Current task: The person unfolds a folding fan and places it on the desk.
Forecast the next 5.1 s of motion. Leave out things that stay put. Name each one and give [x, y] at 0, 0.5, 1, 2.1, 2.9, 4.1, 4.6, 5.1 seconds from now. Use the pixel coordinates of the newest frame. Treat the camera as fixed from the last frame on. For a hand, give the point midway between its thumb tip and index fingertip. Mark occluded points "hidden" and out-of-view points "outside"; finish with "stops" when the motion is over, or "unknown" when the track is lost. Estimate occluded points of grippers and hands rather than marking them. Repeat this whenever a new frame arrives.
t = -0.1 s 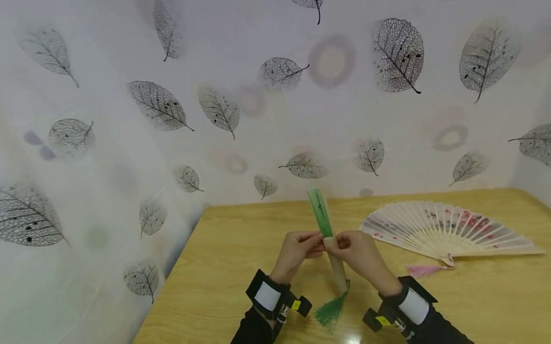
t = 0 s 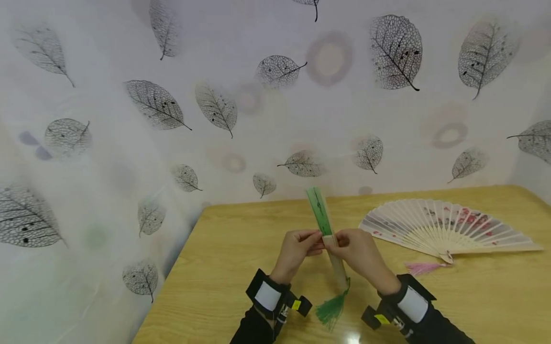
green folding fan with tassel: [327, 237] [329, 236] [329, 236] [329, 234] [330, 232] [334, 226] stops
right hand: [328, 245] [332, 245] [336, 245] [341, 243] [342, 240] [350, 236] [352, 233] [354, 232]

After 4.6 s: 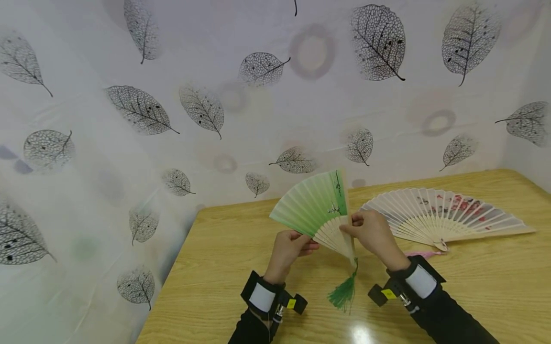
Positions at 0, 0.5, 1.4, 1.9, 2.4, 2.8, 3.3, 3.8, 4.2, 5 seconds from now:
green folding fan with tassel: [326, 221] [326, 219] [327, 212] [328, 210] [329, 208] [330, 205] [331, 203] [330, 202] [330, 200] [330, 198]
left hand: [313, 236] [312, 236] [307, 234] [306, 233] [306, 232] [305, 231] [305, 230] [304, 229] stops
right hand: [344, 228] [346, 227] [347, 223] [350, 222] [351, 221] [353, 219] [354, 217] [353, 215] [354, 213] [353, 210]

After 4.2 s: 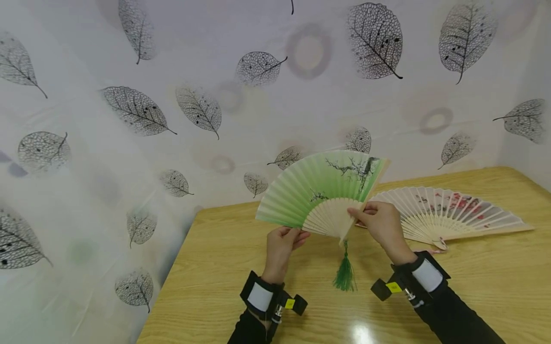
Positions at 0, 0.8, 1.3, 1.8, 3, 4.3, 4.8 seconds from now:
green folding fan with tassel: [328, 200] [328, 197] [327, 196] [327, 195] [326, 191] stops

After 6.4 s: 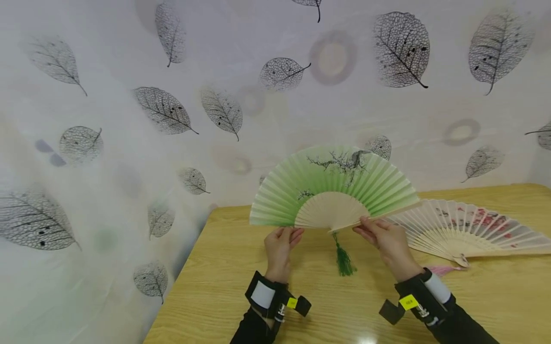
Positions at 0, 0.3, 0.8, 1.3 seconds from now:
green folding fan with tassel: [332, 191] [313, 211] [289, 235] [289, 240]
left hand: [294, 228] [277, 240] [254, 258] [254, 259]
right hand: [361, 220] [338, 238] [313, 258] [309, 259]

